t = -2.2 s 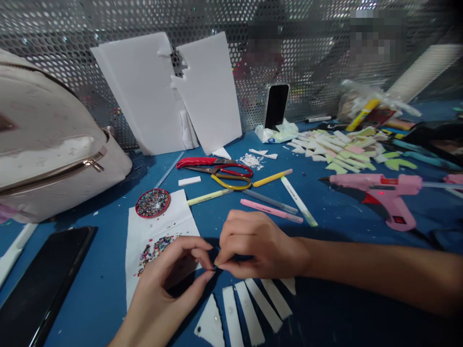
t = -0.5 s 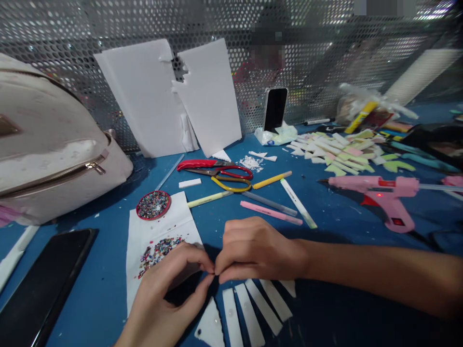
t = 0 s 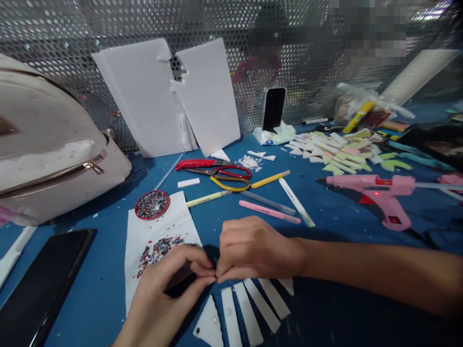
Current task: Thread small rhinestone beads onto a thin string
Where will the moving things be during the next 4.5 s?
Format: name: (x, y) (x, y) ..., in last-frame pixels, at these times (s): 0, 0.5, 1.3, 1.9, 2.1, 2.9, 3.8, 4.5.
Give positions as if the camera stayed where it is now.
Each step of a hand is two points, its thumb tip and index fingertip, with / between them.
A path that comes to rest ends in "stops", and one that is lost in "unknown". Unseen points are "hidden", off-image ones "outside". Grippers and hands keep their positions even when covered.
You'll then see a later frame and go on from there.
thin clear string: (217, 279) (217, 250) (213, 266) (216, 248) stops
right hand: (218, 283)/(218, 276) (218, 224)/(222, 224) (216, 267)/(216, 265) (216, 247)/(219, 244) stops

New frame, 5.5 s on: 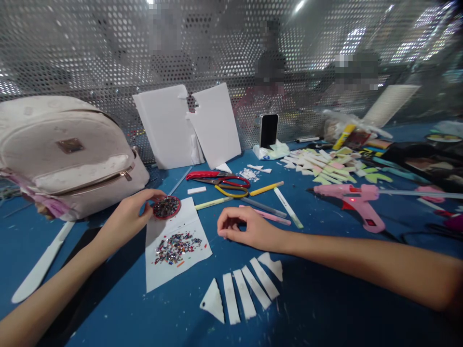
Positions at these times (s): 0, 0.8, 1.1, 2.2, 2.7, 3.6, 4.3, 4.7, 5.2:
thin clear string: (219, 237) (219, 237) (219, 237) (219, 236) (223, 232) (221, 236) (220, 237) (219, 242) (218, 247)
left hand: (150, 207)/(165, 197) (155, 205)/(162, 197) (161, 208)/(168, 200) (173, 210)/(176, 202) (213, 240)/(211, 226) (208, 239)/(207, 227) (208, 239)/(208, 227) (211, 243)/(211, 232) (216, 245)/(216, 236)
right hand: (219, 235)/(221, 235) (218, 234)/(221, 235) (218, 234)/(221, 234) (218, 232)/(222, 234) (226, 234)/(227, 234) (227, 234)/(229, 236) (226, 236)/(227, 238) (224, 243)/(225, 242) (222, 247)/(221, 249)

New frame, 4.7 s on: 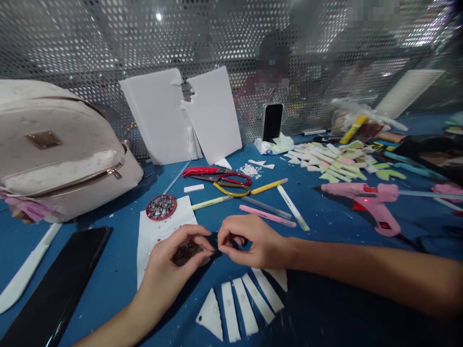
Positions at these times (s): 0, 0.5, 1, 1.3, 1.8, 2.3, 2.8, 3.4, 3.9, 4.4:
thin clear string: (217, 249) (216, 255) (216, 259) (220, 247) (224, 239) (219, 246) (216, 240) (215, 257) (215, 246) (215, 244)
left hand: (208, 250)/(208, 238) (213, 252)/(214, 242) (216, 257)/(216, 237) (215, 255)/(217, 236) (216, 257)/(224, 259) (209, 244)/(220, 242) (206, 242)/(214, 243) (217, 291)/(234, 293) (180, 223)/(178, 227) (179, 225)/(178, 228)
right hand: (222, 250)/(223, 250) (220, 255)/(220, 257) (220, 255)/(217, 260) (224, 240)/(221, 242) (226, 211)/(227, 214) (230, 248)/(225, 252) (224, 246)/(215, 242) (218, 251)/(218, 256) (218, 241)/(219, 248) (218, 239)/(220, 246)

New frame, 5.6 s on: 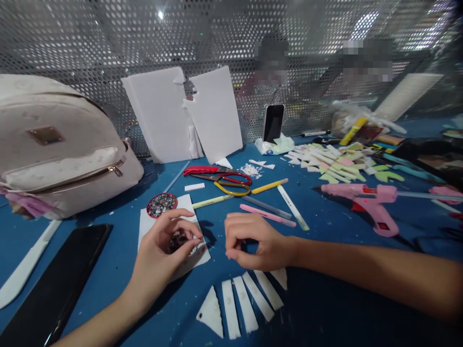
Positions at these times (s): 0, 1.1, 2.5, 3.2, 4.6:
thin clear string: (226, 254) (223, 253) (219, 255) (219, 266) (218, 252)
small rhinestone bead: (202, 240) (205, 243) (217, 256) hidden hidden
left hand: (198, 235)/(192, 216) (201, 237)/(196, 223) (211, 256)/(216, 260) (210, 256)/(222, 263) (202, 272)/(225, 278)
right hand: (226, 252)/(236, 261) (225, 251)/(235, 259) (222, 255)/(229, 259) (219, 274)/(223, 259) (224, 236)/(224, 239)

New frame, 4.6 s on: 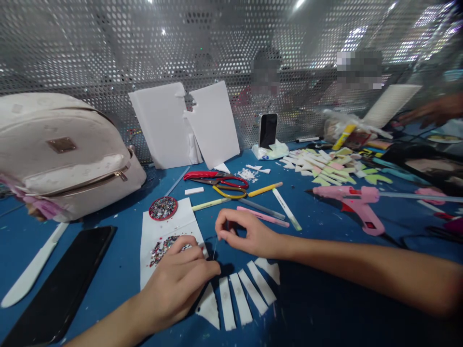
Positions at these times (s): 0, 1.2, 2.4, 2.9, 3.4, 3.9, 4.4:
thin clear string: (215, 249) (231, 234) stops
left hand: (201, 268)/(221, 273) (167, 208)/(169, 210) (165, 203)/(164, 205) (164, 207)/(165, 209) (164, 207)/(165, 210) (164, 208)/(165, 211) (162, 202)/(160, 205)
right hand: (221, 234)/(221, 237) (219, 215)/(223, 217) stops

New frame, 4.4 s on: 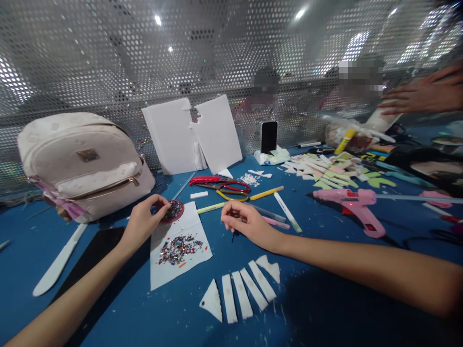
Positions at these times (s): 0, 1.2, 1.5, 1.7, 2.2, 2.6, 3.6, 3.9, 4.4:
thin clear string: (233, 235) (233, 233) (232, 234) (231, 234) (219, 241) (219, 247) (223, 235) stops
left hand: (170, 205)/(168, 208) (210, 244)/(214, 249) (214, 250)/(217, 257) (216, 251)/(219, 258) (215, 250)/(219, 255) (215, 249)/(218, 255) (214, 246)/(218, 247) (214, 246)/(220, 250) (215, 249)/(215, 249)
right hand: (221, 217)/(225, 221) (224, 215)/(226, 218) (222, 219)/(226, 222) (221, 219)/(225, 221) (220, 241)/(215, 240) (218, 247)/(217, 245) (223, 232)/(226, 232) stops

